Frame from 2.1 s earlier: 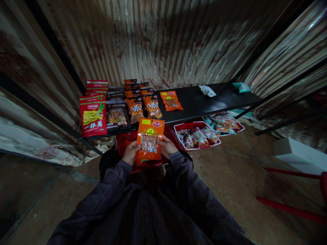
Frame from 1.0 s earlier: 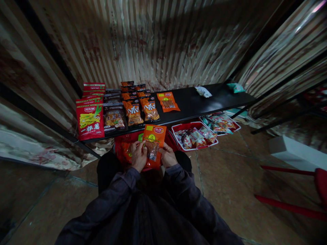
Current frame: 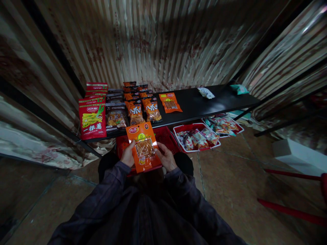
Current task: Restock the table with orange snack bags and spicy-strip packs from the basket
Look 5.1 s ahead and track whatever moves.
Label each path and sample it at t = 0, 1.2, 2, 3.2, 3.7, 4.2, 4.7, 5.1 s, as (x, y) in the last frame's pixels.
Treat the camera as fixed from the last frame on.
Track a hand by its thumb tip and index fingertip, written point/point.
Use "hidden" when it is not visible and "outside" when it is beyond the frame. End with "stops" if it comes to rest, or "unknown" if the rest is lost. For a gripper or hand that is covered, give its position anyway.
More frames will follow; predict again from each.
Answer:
orange spicy-strip pack: (144, 147) (145, 150) (151, 157) (157, 150) (156, 149) (153, 147) (150, 143) (150, 144)
left hand: (136, 138)/(141, 139) (144, 161)/(144, 155) unknown
right hand: (155, 150)/(154, 144) (154, 155)/(153, 154) (158, 162)/(158, 162) (165, 157)/(163, 155) (165, 155)/(163, 153) (163, 153)/(159, 151) (159, 151)/(157, 147) (159, 152)/(158, 150)

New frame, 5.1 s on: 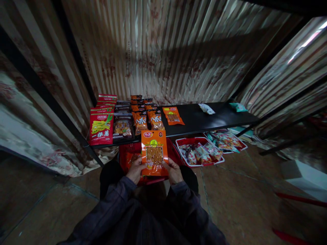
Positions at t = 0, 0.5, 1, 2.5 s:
orange spicy-strip pack: (154, 153) (149, 155) (150, 158) (167, 156)
left hand: (150, 165)/(149, 159) (145, 167)/(144, 161) (145, 169)/(144, 164) (164, 167)/(162, 162)
right hand: (162, 161)/(161, 159) (157, 164)/(157, 161) (157, 167)/(156, 164) (176, 165)/(173, 163)

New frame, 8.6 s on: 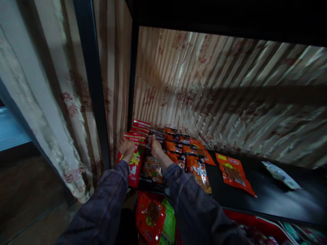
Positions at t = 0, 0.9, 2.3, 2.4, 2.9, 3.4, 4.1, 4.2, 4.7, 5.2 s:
left hand: (129, 140)/(126, 138) (131, 137)/(127, 136) (148, 144)/(148, 139) (153, 149)/(153, 143) (156, 155)/(155, 145) stops
right hand: (153, 135)/(147, 136) (153, 129)/(148, 130) unknown

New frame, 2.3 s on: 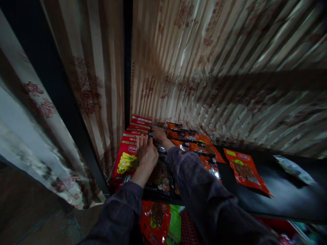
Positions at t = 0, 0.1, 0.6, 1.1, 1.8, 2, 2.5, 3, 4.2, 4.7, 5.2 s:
left hand: (150, 145)/(150, 138) (158, 151)/(157, 143) (161, 157)/(158, 145) (163, 157)/(159, 146) (164, 157)/(160, 146) (163, 157)/(160, 146) (165, 156)/(161, 145) (164, 156)/(161, 145) (168, 181)/(167, 166) stops

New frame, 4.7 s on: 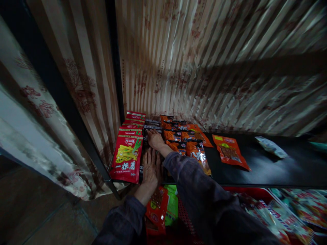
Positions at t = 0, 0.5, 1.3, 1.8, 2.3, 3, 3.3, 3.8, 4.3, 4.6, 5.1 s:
left hand: (160, 165)/(160, 153) (161, 166)/(160, 155) (161, 166)/(160, 155) (162, 166)/(160, 155) (162, 166)/(160, 155) (162, 166)/(161, 155) (162, 166)/(161, 155) (162, 166)/(160, 154) (141, 162)/(140, 151) (137, 159)/(134, 148) (138, 159)/(135, 148)
right hand: (148, 137)/(147, 132) (144, 132)/(145, 129) (144, 131)/(145, 129) (145, 131)/(144, 125) (144, 131)/(146, 127) (145, 130)/(147, 125) (145, 129)/(149, 124) (147, 129)/(148, 125) (136, 133)/(136, 126) (130, 131)/(131, 127) (128, 130)/(129, 126)

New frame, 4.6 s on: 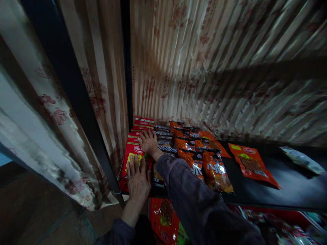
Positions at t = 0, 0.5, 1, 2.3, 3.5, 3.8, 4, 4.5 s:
left hand: (148, 170)/(145, 157) (149, 170)/(146, 158) (149, 171)/(145, 159) (145, 166)/(140, 155) (194, 171)/(184, 158) (193, 168)/(182, 155) (190, 162)/(179, 152) (185, 150)/(178, 144)
right hand: (139, 139)/(140, 134) (137, 138)/(138, 133) (139, 137)/(139, 132) (146, 149)/(146, 141) (209, 173)/(200, 161) (214, 168)/(206, 156) (218, 154)/(207, 145) (210, 142)/(200, 137)

